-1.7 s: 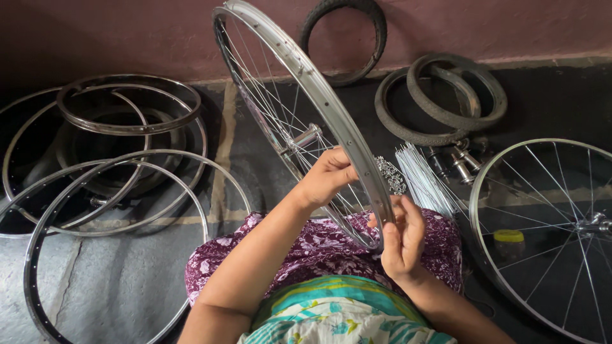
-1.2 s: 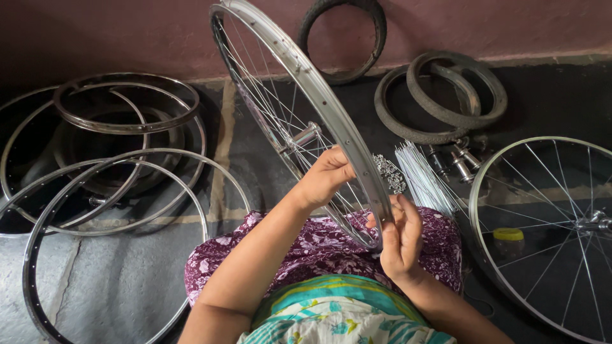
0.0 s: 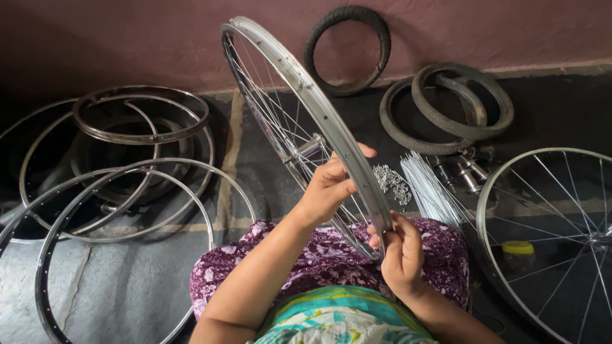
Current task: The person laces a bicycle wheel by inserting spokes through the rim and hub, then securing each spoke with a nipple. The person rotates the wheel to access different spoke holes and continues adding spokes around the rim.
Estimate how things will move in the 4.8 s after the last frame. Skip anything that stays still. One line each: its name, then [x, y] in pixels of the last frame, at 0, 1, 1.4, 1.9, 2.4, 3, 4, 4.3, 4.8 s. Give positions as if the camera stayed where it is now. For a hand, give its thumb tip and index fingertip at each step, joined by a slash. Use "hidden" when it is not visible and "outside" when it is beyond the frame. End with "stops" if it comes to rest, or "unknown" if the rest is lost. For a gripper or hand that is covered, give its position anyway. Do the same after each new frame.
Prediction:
partly laced silver bicycle wheel: [308, 145] [307, 147] [306, 148] [305, 149] [305, 148] [291, 142] [287, 124] [283, 126] [278, 130]
left hand: [361, 184]/[370, 178] [280, 96]/[289, 81] [279, 93]/[300, 85] [291, 94]/[302, 77] [289, 100]/[298, 78] [296, 118]/[244, 57] [240, 227]/[222, 201] [223, 217]/[210, 186] [211, 224]/[202, 187]
right hand: [391, 233]/[393, 212] [386, 235]/[386, 215] [384, 237]/[383, 216] [385, 236]/[384, 216] [385, 237]/[385, 215] [327, 251]/[322, 222] [438, 199]/[442, 191] [439, 201]/[442, 195] [443, 198]/[445, 193]

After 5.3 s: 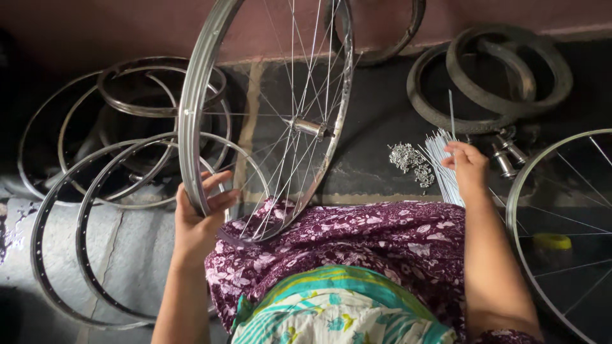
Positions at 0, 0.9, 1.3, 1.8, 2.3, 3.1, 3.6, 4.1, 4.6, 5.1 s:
partly laced silver bicycle wheel: [279, 117] [282, 115] [280, 115] [281, 117] [279, 116] [297, 115] [307, 109] [306, 118] [296, 118] [303, 117]
thin steel spoke: [452, 126] [351, 109] [356, 137] [353, 141] [346, 135] [343, 125] [345, 114] [279, 120] [264, 107] [259, 87]
left hand: [222, 213]/[206, 174] [212, 201]/[196, 156] [211, 201]/[194, 155] [213, 201]/[197, 156] [212, 201]/[194, 156] [236, 198]/[223, 152] [260, 131]/[270, 123] [254, 114]/[263, 121] [223, 84]/[222, 88] [291, 72]/[230, 75]
right hand: [455, 151]/[450, 144] [389, 145]/[373, 135] [402, 154]/[385, 151] [400, 153]/[383, 153] [388, 145]/[380, 143] [350, 126]/[352, 122] [334, 121]/[346, 106] [333, 134]/[343, 117] [326, 133]/[334, 115] [328, 134]/[338, 117]

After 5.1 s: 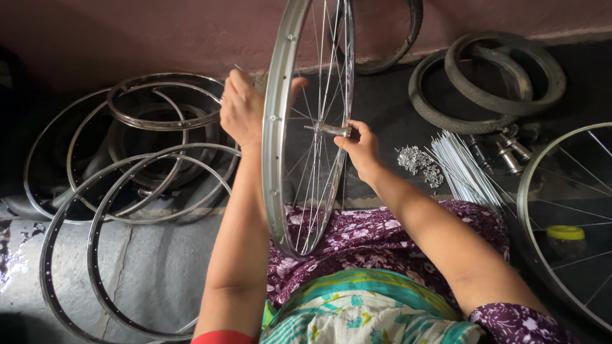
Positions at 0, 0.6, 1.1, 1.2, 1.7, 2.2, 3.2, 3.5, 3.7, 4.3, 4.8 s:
partly laced silver bicycle wheel: [311, 124] [311, 125] [312, 127] [313, 127] [307, 129] [302, 132] [308, 106] [321, 107] [337, 110] [348, 132] [350, 123]
thin steel spoke: [275, 96] [303, 109] [292, 151] [293, 162] [295, 183] hidden hidden hidden hidden hidden hidden
left hand: [306, 79]/[247, 85] [294, 80]/[301, 68] [263, 166]/[271, 160] [253, 182]/[271, 165] [288, 216]/[276, 182] [287, 240]/[298, 226] [300, 198]/[301, 196] [317, 191]/[315, 184] [340, 179]/[338, 173] [359, 167]/[381, 165] [396, 181]/[400, 179]
right hand: [336, 140]/[345, 123] [337, 141]/[345, 125] [336, 140]/[349, 116] [338, 137]/[348, 121] [346, 135]/[341, 129] [355, 137]/[349, 123] [414, 180]/[413, 177] [404, 177]/[400, 178] [377, 232]/[377, 232] [373, 252]/[369, 251] [379, 255]/[375, 253]

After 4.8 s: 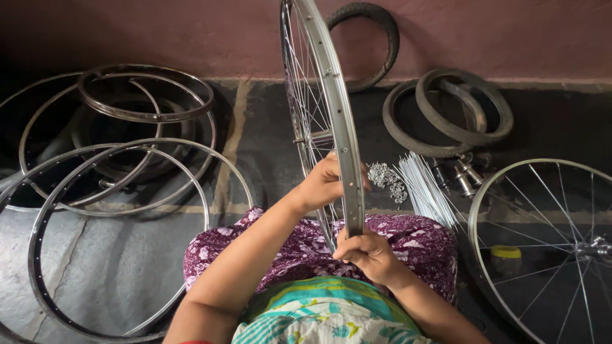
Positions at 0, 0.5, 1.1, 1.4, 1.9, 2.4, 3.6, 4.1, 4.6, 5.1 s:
left hand: [360, 189]/[364, 188] [349, 186]/[355, 182] [354, 181]/[363, 175] [354, 179]/[364, 175] [353, 176]/[361, 174] [348, 178]/[354, 177] [354, 178]/[361, 178] [353, 179]/[361, 178] [347, 183]/[361, 175] [350, 185]/[361, 181]
right hand: [340, 259]/[337, 257] [380, 237]/[374, 233] [369, 187]/[360, 179] [362, 187]/[356, 179] [361, 184]/[355, 177] [356, 185]/[352, 179] [360, 183]/[357, 177] [359, 185]/[356, 178] [362, 206]/[350, 183] [351, 245]/[370, 209]

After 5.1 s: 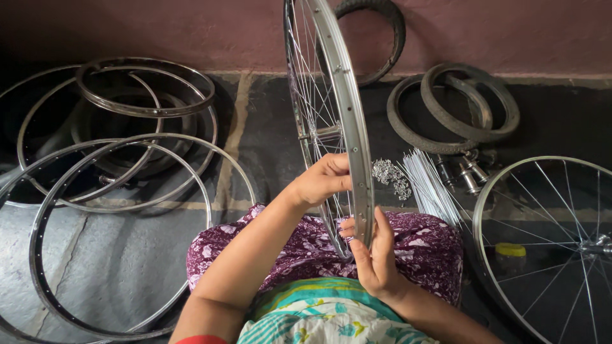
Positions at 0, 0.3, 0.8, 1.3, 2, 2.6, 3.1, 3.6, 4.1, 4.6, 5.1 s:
right hand: [357, 244]/[376, 208] [354, 242]/[375, 207] [351, 241]/[373, 206] [370, 166]/[376, 149] [332, 118]/[330, 123] [334, 118]/[330, 125] [335, 119]/[332, 124] [335, 120]/[333, 123] [334, 121]/[333, 123] stops

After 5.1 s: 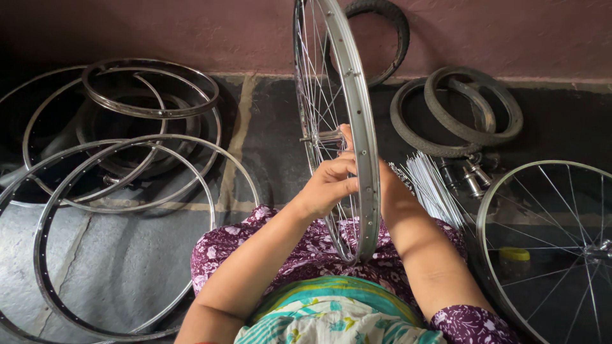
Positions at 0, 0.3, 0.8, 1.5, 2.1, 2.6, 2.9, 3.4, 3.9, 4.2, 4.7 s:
partly laced silver bicycle wheel: [334, 134] [333, 134] [335, 134] [334, 134] [333, 134] [336, 134] [331, 134] [336, 134] [333, 128] [315, 126] [303, 124]
left hand: [363, 184]/[370, 181] [362, 180]/[379, 178] [364, 190]/[366, 186] [363, 182]/[373, 181] [363, 180]/[378, 180] [367, 184]/[376, 181] [364, 179]/[382, 180] [366, 187]/[369, 184] [370, 193]/[367, 152] [319, 197]/[318, 147] [254, 227]/[253, 194]
right hand: [339, 128]/[338, 125] [341, 132]/[340, 127] [340, 134]/[340, 124] [341, 139]/[342, 125] [341, 136]/[341, 124] [340, 131]/[341, 120] [341, 133]/[343, 123] [342, 130]/[344, 120] [342, 136]/[345, 126] [361, 163]/[368, 151] [432, 210]/[443, 195]

